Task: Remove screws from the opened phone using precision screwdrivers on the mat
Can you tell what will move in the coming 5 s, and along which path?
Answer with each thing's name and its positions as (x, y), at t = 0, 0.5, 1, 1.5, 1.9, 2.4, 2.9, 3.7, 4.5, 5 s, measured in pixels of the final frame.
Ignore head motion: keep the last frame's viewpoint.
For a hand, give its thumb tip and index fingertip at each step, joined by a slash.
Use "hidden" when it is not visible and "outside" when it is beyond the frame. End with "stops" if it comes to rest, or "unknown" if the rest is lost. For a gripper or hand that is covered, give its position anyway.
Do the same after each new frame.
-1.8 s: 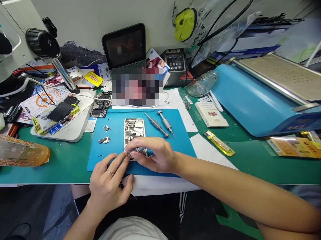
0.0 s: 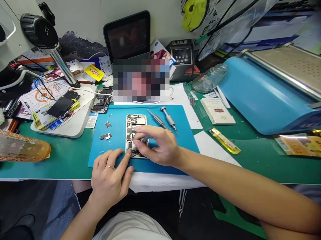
left hand: (128, 165)/(130, 152) (132, 168)/(131, 152) (133, 168)/(131, 151) (134, 168)/(130, 151) stops

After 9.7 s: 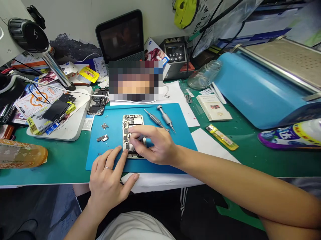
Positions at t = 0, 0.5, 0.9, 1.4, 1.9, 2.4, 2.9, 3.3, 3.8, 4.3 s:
left hand: (135, 170)/(127, 151) (135, 170)/(127, 151) (135, 169)/(125, 150) (133, 170)/(127, 153) (132, 170)/(128, 154) stops
right hand: (134, 140)/(127, 133) (133, 140)/(127, 133) (134, 139)/(128, 133) (133, 138)/(133, 137) (132, 139)/(132, 138) (132, 138)/(132, 136) (132, 138)/(132, 136) (132, 138)/(132, 136) stops

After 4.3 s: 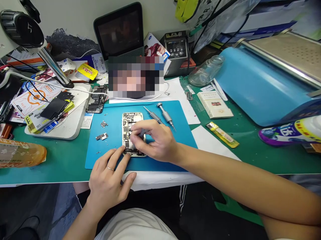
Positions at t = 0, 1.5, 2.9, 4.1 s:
silver precision screwdriver: (142, 135) (145, 133) hidden (113, 165)
left hand: (132, 171)/(129, 154) (130, 170)/(128, 152) (135, 152)/(131, 126) (109, 157)/(116, 148)
right hand: (133, 135)/(131, 131) (131, 135)/(129, 127) (115, 148)/(118, 140) (122, 152)/(126, 144)

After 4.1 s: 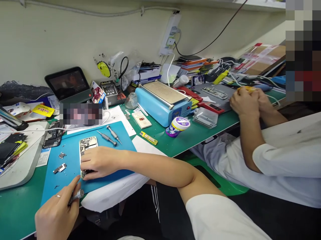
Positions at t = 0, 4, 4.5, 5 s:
silver precision screwdriver: (76, 196) hidden (83, 198) (81, 201)
right hand: (83, 179)/(88, 171) (78, 174)/(80, 166) (84, 169)/(86, 169) (87, 178)/(89, 174)

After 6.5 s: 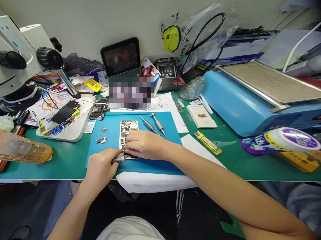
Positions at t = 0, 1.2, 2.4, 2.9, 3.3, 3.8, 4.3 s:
silver precision screwdriver: (118, 160) (122, 177) (121, 176) (121, 175) stops
left hand: (117, 154)/(122, 152) (123, 164)/(125, 157) stops

